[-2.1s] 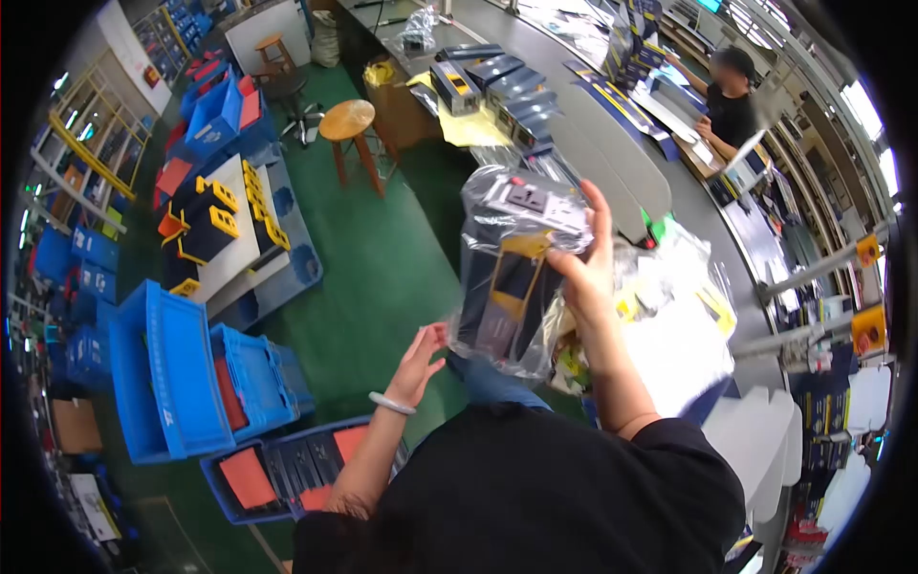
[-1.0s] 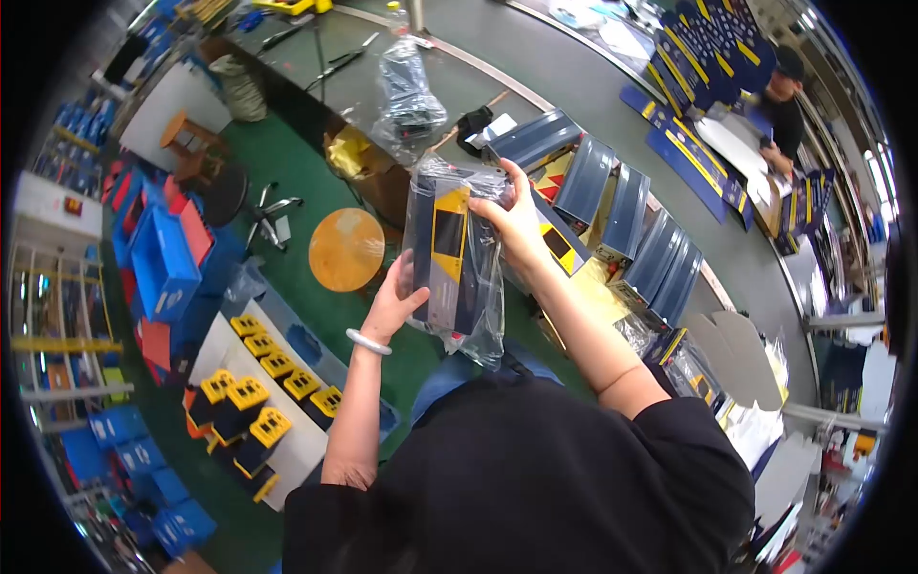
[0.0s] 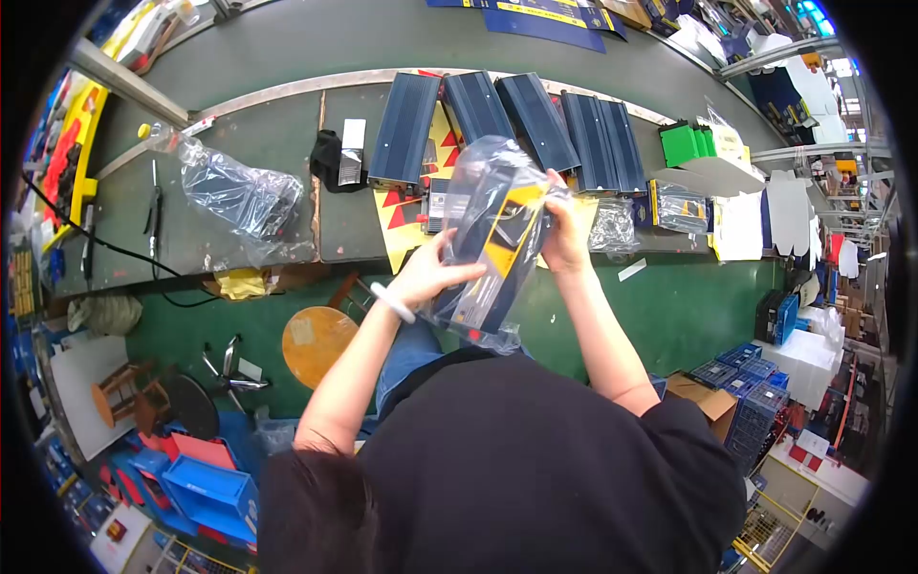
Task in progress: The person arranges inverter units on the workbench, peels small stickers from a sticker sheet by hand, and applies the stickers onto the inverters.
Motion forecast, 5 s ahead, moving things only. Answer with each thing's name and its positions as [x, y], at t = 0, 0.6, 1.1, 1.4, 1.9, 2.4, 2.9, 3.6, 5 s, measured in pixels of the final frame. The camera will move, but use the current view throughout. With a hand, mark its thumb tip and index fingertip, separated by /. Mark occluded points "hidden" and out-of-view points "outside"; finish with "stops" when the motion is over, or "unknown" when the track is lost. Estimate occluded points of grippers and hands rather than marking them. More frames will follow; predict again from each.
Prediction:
inverter in clear plastic bag: [496, 241] [497, 171] [334, 198] [305, 200] [300, 191] [282, 201] [315, 191] [318, 172] [318, 172]
left hand: [481, 270]/[465, 233] [423, 184]/[399, 170] [265, 281]/[263, 279] [265, 272]/[257, 270] [309, 242]/[284, 230] [279, 264]/[253, 259] outside outside unknown
right hand: [549, 197]/[545, 170] [548, 118]/[527, 113] [343, 113]/[337, 114] [303, 130]/[343, 115] [303, 130]/[361, 111] [298, 123]/[355, 107] [294, 130]/[342, 94] [182, 369]/[176, 349] [60, 271]/[62, 268]

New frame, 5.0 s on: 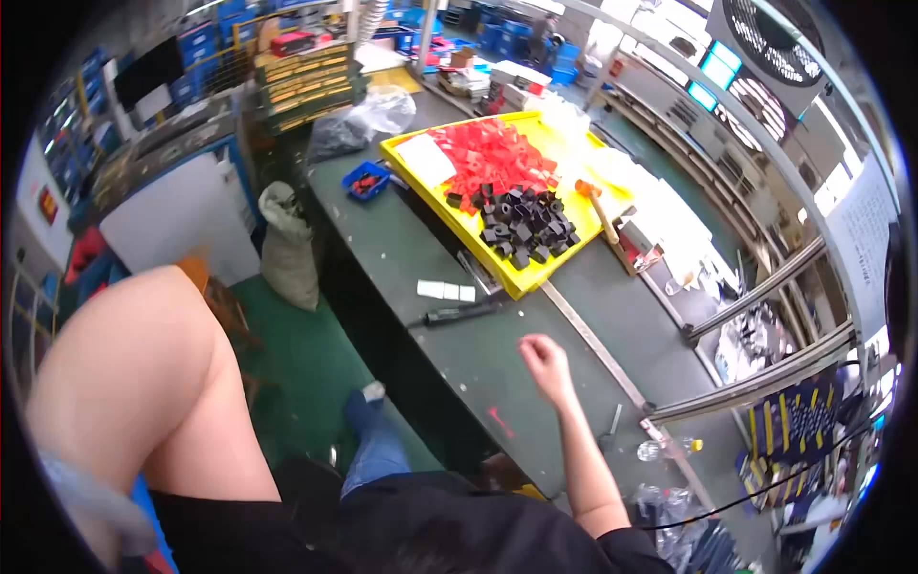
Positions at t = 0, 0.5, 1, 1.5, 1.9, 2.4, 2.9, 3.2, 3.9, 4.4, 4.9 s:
white sticker sheet: [426, 159] [402, 109] [446, 79] [614, 305] [659, 462] [663, 512] outside outside hidden hidden hidden
right hand: [522, 347]/[522, 344] [448, 160]/[458, 161] [475, 150]/[478, 152] [617, 338]/[609, 339] [660, 477]/[654, 474] [629, 527]/[622, 527] outside outside outside unknown

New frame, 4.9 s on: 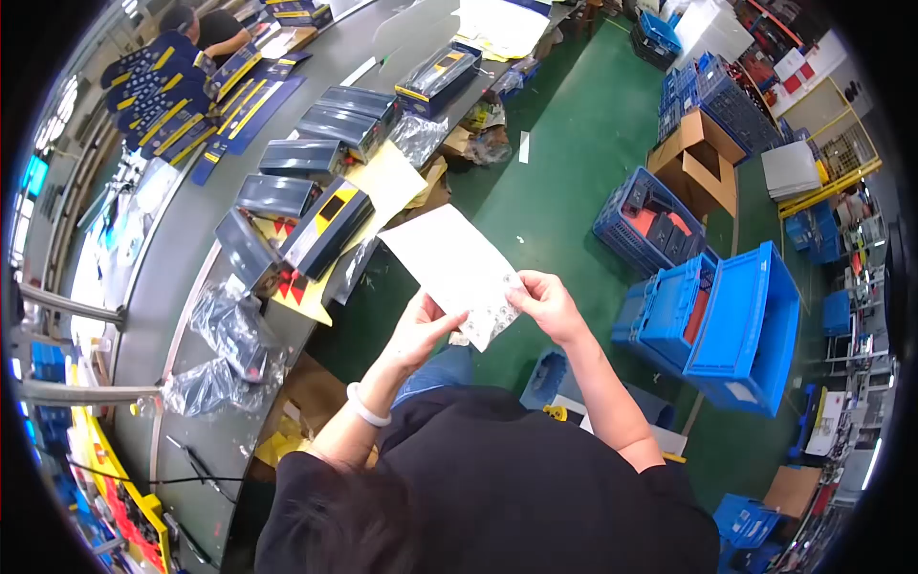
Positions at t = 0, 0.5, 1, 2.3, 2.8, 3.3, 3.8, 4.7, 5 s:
white sticker sheet: [456, 273] [412, 147] [473, 51] [443, 142] [361, 203] [366, 196] [380, 219] [242, 441] [244, 395]
left hand: [466, 314]/[460, 278] [431, 176]/[425, 168] [488, 67]/[485, 63] [473, 135]/[468, 136] [382, 205]/[369, 206] [381, 200]/[368, 202] [398, 220]/[388, 219] [254, 455]/[243, 445] [253, 410]/[247, 395]
right hand: [507, 294]/[499, 290] [511, 120]/[506, 122] [513, 32]/[506, 40] [435, 83]/[409, 78] [414, 108]/[394, 97] [418, 105]/[395, 97] [401, 110]/[382, 104] [250, 288]/[253, 292] [202, 273]/[201, 270]

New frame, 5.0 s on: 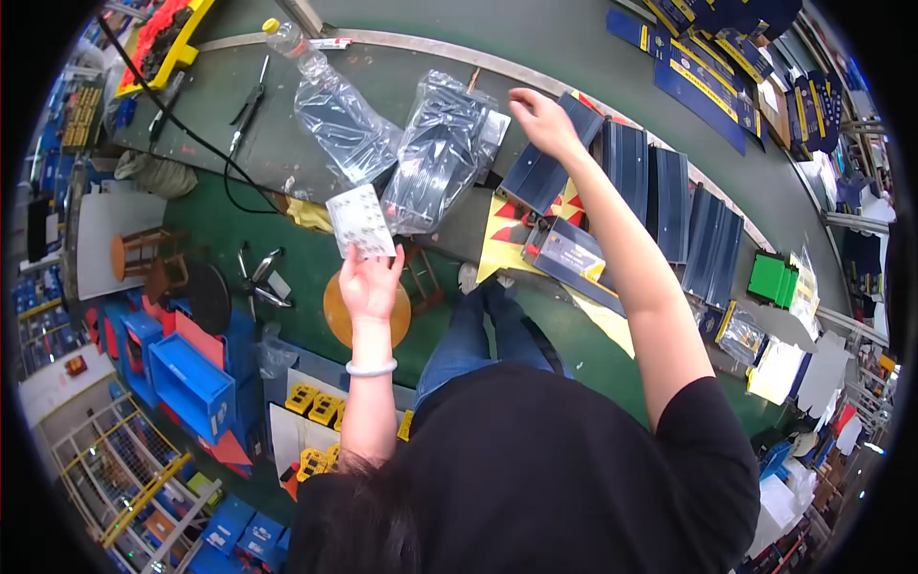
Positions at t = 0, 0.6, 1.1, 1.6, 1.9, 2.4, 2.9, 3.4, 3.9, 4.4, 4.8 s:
inverter in clear plastic bag: [436, 155] [440, 151] [424, 170] [423, 169] [430, 167] [404, 169] [413, 191] [473, 213] [553, 227] [656, 232] [683, 236]
white sticker sheet: [360, 222] [383, 200] [374, 218] [377, 213] [373, 213] [363, 215] [356, 225] [381, 209] [461, 140] [579, 158] [611, 133]
left hand: [347, 247]/[363, 225] [378, 215]/[389, 201] [371, 227]/[384, 213] [374, 225]/[387, 211] [366, 232]/[382, 217] [365, 223]/[377, 215] [356, 235]/[371, 222] [369, 237]/[392, 207] [444, 204]/[478, 172] [560, 200]/[583, 173] [599, 170]/[610, 148]
right hand: [512, 104]/[514, 92] [472, 126]/[478, 101] [485, 168]/[478, 126] [479, 168]/[479, 129] [475, 166]/[485, 130] [445, 163]/[464, 141] [470, 213]/[476, 180] [537, 292]/[559, 256] [619, 346]/[663, 328] [713, 334]/[723, 338] [720, 325]/[763, 335]

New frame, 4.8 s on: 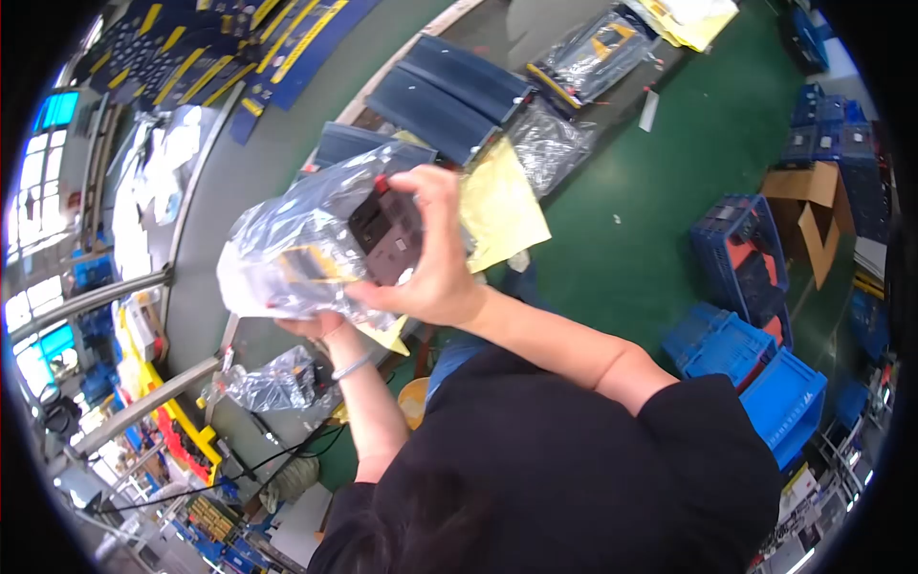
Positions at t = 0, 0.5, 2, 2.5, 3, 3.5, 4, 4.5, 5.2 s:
inverter in clear plastic bag: [327, 237] [308, 235] [376, 210] [375, 229] [377, 256] [364, 337] [358, 403] [320, 392] [288, 358]
white sticker sheet: [251, 287] [235, 287] [313, 275] [311, 293] [298, 327] [324, 404] [350, 450] [299, 429] [249, 354]
left hand: [270, 314]/[276, 266] [261, 284]/[264, 253] [300, 293]/[304, 265] [297, 308]/[301, 276] [276, 337]/[278, 299] [314, 422]/[311, 395] [345, 463]/[341, 446] [297, 442]/[290, 423] [242, 370]/[243, 350]
right hand: [358, 281]/[400, 178] [352, 312]/[398, 156] [435, 276]/[473, 169] [446, 290]/[471, 183] [456, 304]/[464, 194] [434, 358]/[395, 278] [393, 416]/[352, 375] [370, 401]/[332, 360] [332, 390]/[320, 353]

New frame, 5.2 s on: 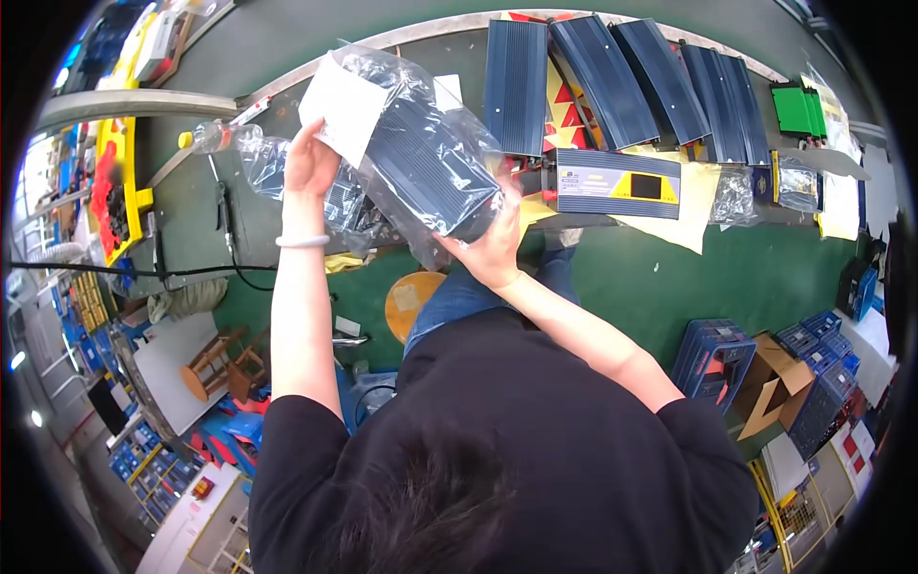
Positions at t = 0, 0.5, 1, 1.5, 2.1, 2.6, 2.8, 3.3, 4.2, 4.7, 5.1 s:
inverter in clear plastic bag: [275, 169] [275, 169] [275, 169] [275, 169] [275, 169] [321, 191] [318, 182] [307, 202] [328, 185] [324, 199] [301, 276]
white sticker sheet: [343, 108] [370, 94] [365, 97] [324, 298] [393, 336] [390, 341] [369, 334] [293, 271] [299, 234] [303, 297] [382, 321]
left hand: [316, 119]/[334, 99] [347, 100]/[353, 86] [346, 102]/[343, 89] [325, 316]/[319, 295] [395, 353]/[391, 341] [389, 357]/[384, 344] [365, 352]/[360, 334] [295, 290]/[292, 266] [292, 253]/[297, 228] [307, 315]/[302, 303] [394, 340]/[390, 325]
right hand: [444, 232]/[496, 179] [438, 210]/[481, 165] [447, 221]/[478, 168] [448, 275]/[444, 267] [383, 254]/[379, 233] [343, 222]/[325, 160] [332, 208]/[323, 144] [328, 188]/[324, 201] [372, 202]/[368, 234] [404, 207]/[392, 250] [398, 276]/[395, 277]

